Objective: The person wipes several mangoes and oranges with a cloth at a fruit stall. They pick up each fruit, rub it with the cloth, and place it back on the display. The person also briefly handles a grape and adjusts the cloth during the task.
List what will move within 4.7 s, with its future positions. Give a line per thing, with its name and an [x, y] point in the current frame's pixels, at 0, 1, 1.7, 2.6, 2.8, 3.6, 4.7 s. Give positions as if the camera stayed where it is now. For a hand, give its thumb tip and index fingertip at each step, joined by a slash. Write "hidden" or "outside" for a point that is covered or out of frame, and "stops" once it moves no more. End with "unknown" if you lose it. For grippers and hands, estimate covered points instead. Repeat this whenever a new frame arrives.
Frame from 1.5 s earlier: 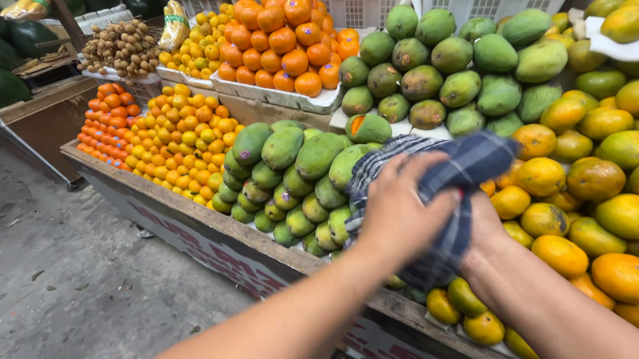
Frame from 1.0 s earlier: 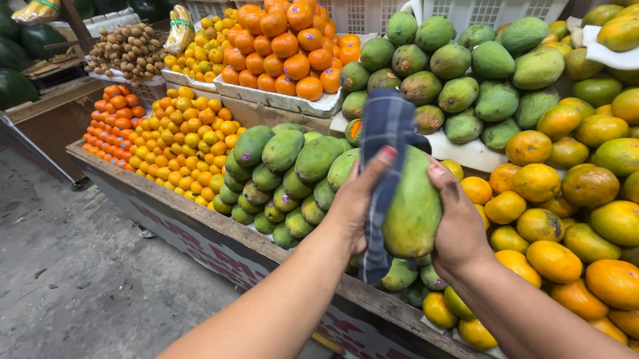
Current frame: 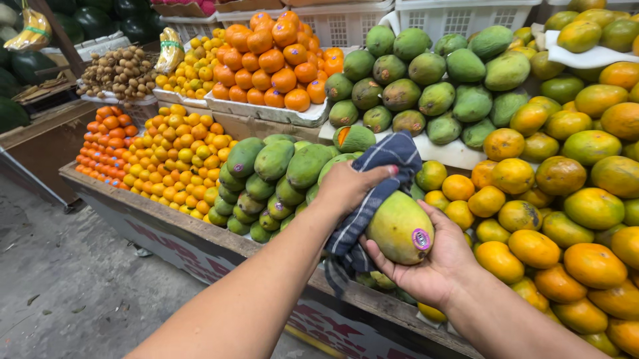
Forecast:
navy plaid cloth: [374, 189] [313, 168] [286, 162] [302, 173] [310, 197] [245, 195] [232, 212]
yellow-green mango: [401, 227] hidden [314, 222] [333, 238] [337, 242] [317, 131] [309, 127]
left hand: [389, 177]/[374, 184] [320, 186]/[291, 152] [278, 165]/[306, 159] [309, 198]/[288, 167] [315, 191]/[317, 183] [263, 170]/[252, 145] [248, 186]/[256, 146]
right hand: [421, 203]/[387, 206] [334, 177]/[312, 186] [321, 197]/[290, 202] [348, 194]/[327, 200] [333, 203]/[314, 210] [303, 117]/[327, 107] [296, 104]/[312, 109]

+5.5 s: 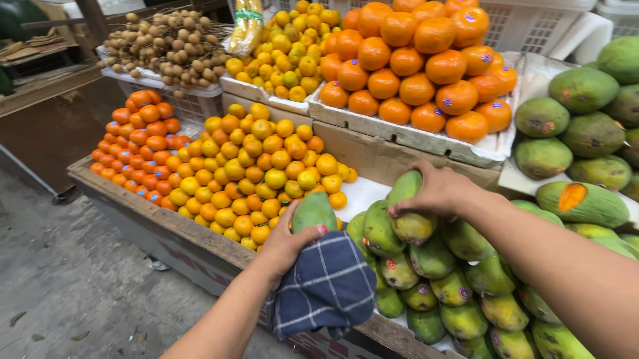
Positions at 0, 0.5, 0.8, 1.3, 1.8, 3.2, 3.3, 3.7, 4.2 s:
navy plaid cloth: [324, 284] [346, 296] [382, 280] [378, 278] [407, 268] [518, 135] [484, 132] [445, 100] [441, 139]
green mango: [313, 216] [351, 220] [385, 204] [386, 203] [437, 180] [510, 197] [483, 184] [497, 168] [471, 204]
left hand: [322, 230]/[306, 202] [359, 241]/[341, 199] [392, 228]/[366, 184] [395, 227]/[369, 179] [445, 216]/[418, 148] [500, 134]/[480, 122] [474, 114]/[453, 109] [421, 89]/[434, 90] [445, 129]/[450, 127]
right hand: [391, 214]/[413, 167] [436, 209]/[452, 170] [451, 257]/[449, 188] [449, 260]/[451, 200] [484, 171]/[464, 156] [516, 150]/[466, 150] [520, 145]/[465, 148] [510, 143]/[468, 128] [500, 168]/[456, 169]

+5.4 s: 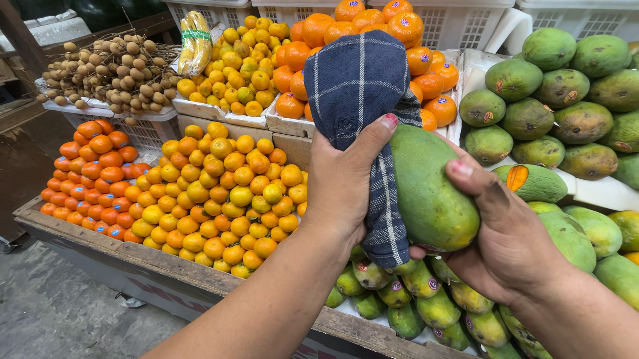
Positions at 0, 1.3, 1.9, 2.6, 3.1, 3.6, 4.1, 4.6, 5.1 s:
navy plaid cloth: [361, 110] [387, 161] [356, 265] [367, 271] [347, 259] [393, 277] [524, 264] [541, 142] [536, 169]
green mango: [431, 189] [396, 237] [416, 170] [422, 167] stops
green mango with cut showing orange flesh: [529, 183] [529, 183] [529, 183] [518, 181] [574, 136] [622, 90] outside [565, 67] [540, 101]
left hand: [391, 119]/[375, 99] [404, 157]/[392, 153] [376, 236]/[360, 192] [392, 249]/[365, 183] [361, 213]/[326, 177] [386, 223]/[368, 215] [519, 177]/[492, 172] [533, 82]/[522, 90] [527, 114]/[520, 113]
right hand: [461, 168]/[417, 144] [406, 205]/[382, 210] [397, 148]/[414, 165] [482, 190]/[491, 151] [533, 162]/[536, 108] unknown

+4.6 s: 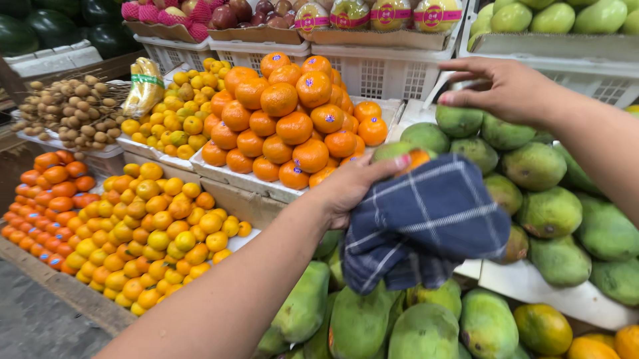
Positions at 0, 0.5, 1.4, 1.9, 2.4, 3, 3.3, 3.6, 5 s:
navy plaid cloth: [424, 221] [424, 248] [451, 191] [388, 290] [339, 314] [361, 274] [383, 294] [392, 354] outside
green mango with cut showing orange flesh: [404, 158] [411, 183] [434, 125] [452, 88] [473, 96] [464, 111] stops
left hand: [407, 159]/[417, 160] [412, 189]/[422, 182] [429, 130]/[432, 115] [412, 231]/[442, 193] [360, 253]/[392, 227] [314, 198]/[347, 201] [338, 207]/[380, 218] [432, 344]/[409, 261] outside/[344, 354]
right hand: [432, 104]/[429, 58] [417, 101]/[445, 78] [453, 154]/[410, 98] [439, 121]/[430, 52] [430, 118]/[434, 72] [461, 111]/[466, 73] [479, 232]/[396, 244] [508, 334]/[401, 323] outside/[501, 342]

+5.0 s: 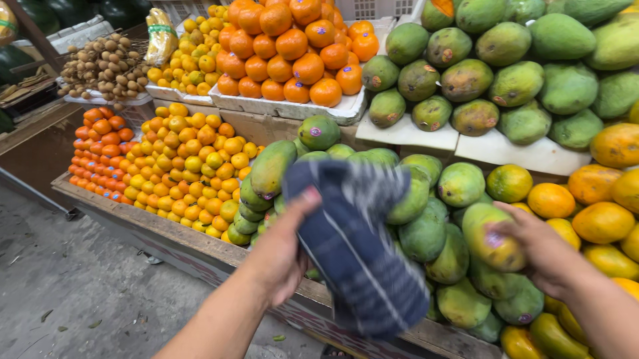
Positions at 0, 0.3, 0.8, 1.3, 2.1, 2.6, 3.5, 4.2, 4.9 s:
navy plaid cloth: [359, 244] [490, 212] [402, 181] [330, 241] [266, 200] [290, 188] [254, 250] [256, 258] [293, 199]
yellow-green mango with sticker: [492, 236] [474, 221] [432, 183] [330, 191] [289, 211] [307, 205] [309, 143] [308, 146] [302, 141]
left hand: [314, 195]/[341, 200] [472, 195]/[456, 172] [427, 142]/[404, 131] [297, 173]/[335, 174] [286, 164]/[298, 159] [306, 189]/[299, 145] [249, 202]/[263, 210] [255, 216]/[272, 224] [317, 173]/[293, 120]
right hand: [486, 221]/[485, 214] [500, 193]/[461, 186] [458, 147]/[421, 145] [343, 172]/[340, 147] [312, 182]/[278, 199] [327, 167]/[295, 178] [289, 124]/[320, 120] [288, 120]/[323, 121] [308, 145]/[299, 107]

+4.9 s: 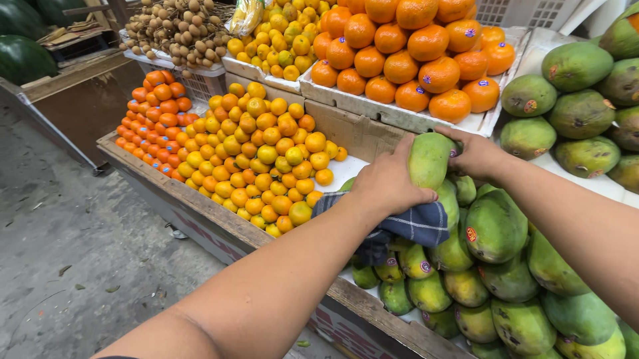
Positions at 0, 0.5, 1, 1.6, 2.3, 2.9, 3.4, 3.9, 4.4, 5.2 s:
navy plaid cloth: [394, 224] [388, 232] outside outside outside [499, 255] [451, 206] [390, 189] [355, 226] [366, 255]
long green mango with sticker: hidden hidden [612, 250] outside outside [600, 227] [548, 260] [487, 204] [491, 155] [489, 166]
left hand: [436, 202]/[409, 131] [421, 208]/[388, 138] [505, 305]/[507, 320] outside outside [526, 176]/[524, 168] [504, 197]/[512, 164] [399, 120]/[393, 145] [353, 156]/[364, 162] [386, 201]/[394, 204]
right hand: [424, 165]/[416, 117] [486, 177]/[493, 130] [564, 229]/[578, 207] outside outside [606, 198]/[581, 149] [548, 199]/[488, 192] [515, 209]/[470, 196] [493, 139]/[489, 147] [486, 145]/[492, 157]

